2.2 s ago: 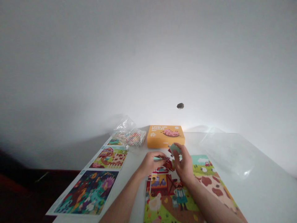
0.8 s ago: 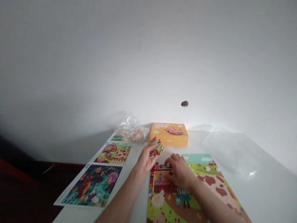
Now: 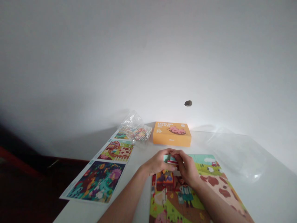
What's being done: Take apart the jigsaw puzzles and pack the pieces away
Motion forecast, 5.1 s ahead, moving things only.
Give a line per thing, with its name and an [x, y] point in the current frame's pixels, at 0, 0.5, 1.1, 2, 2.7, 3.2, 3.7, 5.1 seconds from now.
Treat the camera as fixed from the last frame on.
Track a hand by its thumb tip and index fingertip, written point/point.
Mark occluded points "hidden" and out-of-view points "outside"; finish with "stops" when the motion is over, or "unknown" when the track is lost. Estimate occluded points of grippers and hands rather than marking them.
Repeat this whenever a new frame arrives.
stack of red and multicolored puzzle pieces: [170, 159] [157, 145] [155, 147] [161, 154] [161, 156] [158, 155] [158, 156] [157, 157]
left hand: [176, 172]/[180, 154] [159, 143]/[160, 136] [157, 141]/[156, 135] [167, 157]/[169, 147] [167, 156]/[168, 147] [164, 152]/[164, 146] [164, 150]/[165, 146] [164, 148]/[165, 145]
right hand: [177, 156]/[172, 157] [163, 190]/[159, 160] [165, 177]/[158, 167] [170, 183]/[168, 171] [168, 191]/[166, 174] [173, 196]/[166, 180] [171, 210]/[155, 194] [166, 176]/[166, 177]

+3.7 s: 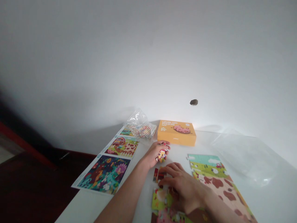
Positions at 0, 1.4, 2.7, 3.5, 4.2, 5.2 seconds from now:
stack of red and multicolored puzzle pieces: [162, 154] [162, 155] [162, 152] [185, 172] [165, 151] [162, 150]
left hand: [169, 148]/[169, 144] [169, 146]/[170, 144] [165, 144]/[166, 141] [190, 157]/[196, 158] [164, 141]/[166, 139] [162, 143]/[162, 138]
right hand: [175, 206]/[159, 190] [171, 174]/[170, 174] [164, 207]/[171, 187] [191, 153]/[187, 154] outside/[163, 201] [171, 194]/[169, 162]

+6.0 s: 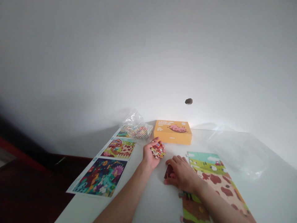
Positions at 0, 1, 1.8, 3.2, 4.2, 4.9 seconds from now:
clear plastic bag: [238, 152] [238, 152] [238, 152] [238, 152] [242, 152] [197, 125]
stack of red and multicolored puzzle pieces: [158, 150] [163, 154] [179, 159] [211, 143] [210, 142] [196, 143]
left hand: [158, 143]/[158, 138] [166, 146]/[165, 141] [181, 159]/[186, 151] [175, 151]/[179, 148] [173, 153]/[178, 147] [169, 143]/[176, 147]
right hand: [165, 184]/[166, 166] [169, 161]/[174, 163] [184, 146]/[182, 155] [218, 138]/[214, 139] [206, 138]/[210, 143] [192, 143]/[191, 141]

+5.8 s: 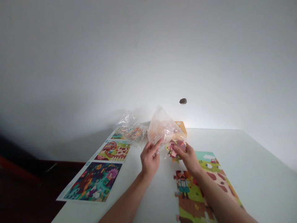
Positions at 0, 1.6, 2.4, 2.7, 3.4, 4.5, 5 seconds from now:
clear plastic bag: [165, 129] [178, 150] [185, 166] [179, 159] [165, 138] stops
stack of red and multicolored puzzle pieces: [176, 149] hidden [171, 158] [166, 152] [153, 143] stops
left hand: [159, 149]/[162, 139] [174, 168]/[176, 156] [174, 157]/[175, 154] [168, 151]/[168, 153] [150, 139]/[151, 138] stops

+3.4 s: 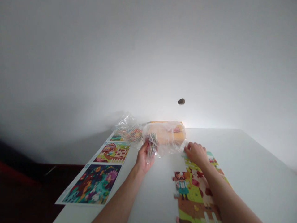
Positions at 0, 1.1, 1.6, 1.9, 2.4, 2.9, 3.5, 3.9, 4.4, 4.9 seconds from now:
handful of blue and green puzzle pieces: [190, 154] [187, 150] [190, 157] [196, 156] [206, 155] [211, 156] [217, 162] [211, 163] [200, 161] [196, 161]
right hand: [185, 146]/[189, 151] [185, 140]/[190, 151] [184, 152]/[188, 155] [192, 151]/[194, 153] [201, 155]/[204, 151] [203, 148]/[208, 152] [227, 149]/[223, 157] [205, 149]/[209, 160] [200, 155]/[199, 158] [193, 156]/[198, 162]

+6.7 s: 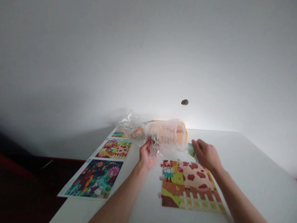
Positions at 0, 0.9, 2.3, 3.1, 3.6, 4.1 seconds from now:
clear plastic bag: [166, 138] [166, 138] [166, 138] [165, 136] [165, 137] [174, 152]
farm jigsaw puzzle: [189, 184] [172, 179] [173, 180] [175, 185] [177, 188] [177, 188]
stack of red and multicolored puzzle pieces: [155, 143] [155, 144] [156, 143] [154, 142] [154, 143] [163, 151]
handful of blue and green puzzle pieces: [192, 150] [184, 155] [173, 161] [164, 171] [174, 163] [193, 158]
left hand: [152, 139]/[153, 138] [153, 140]/[153, 139] [153, 140]/[154, 140] [151, 139]/[152, 139] [151, 139]/[153, 138] [164, 145]/[164, 144]
right hand: [193, 146]/[195, 152] [177, 154]/[181, 153] [168, 160]/[174, 160] [161, 171]/[164, 162] [171, 158]/[178, 161] [187, 150]/[187, 151]

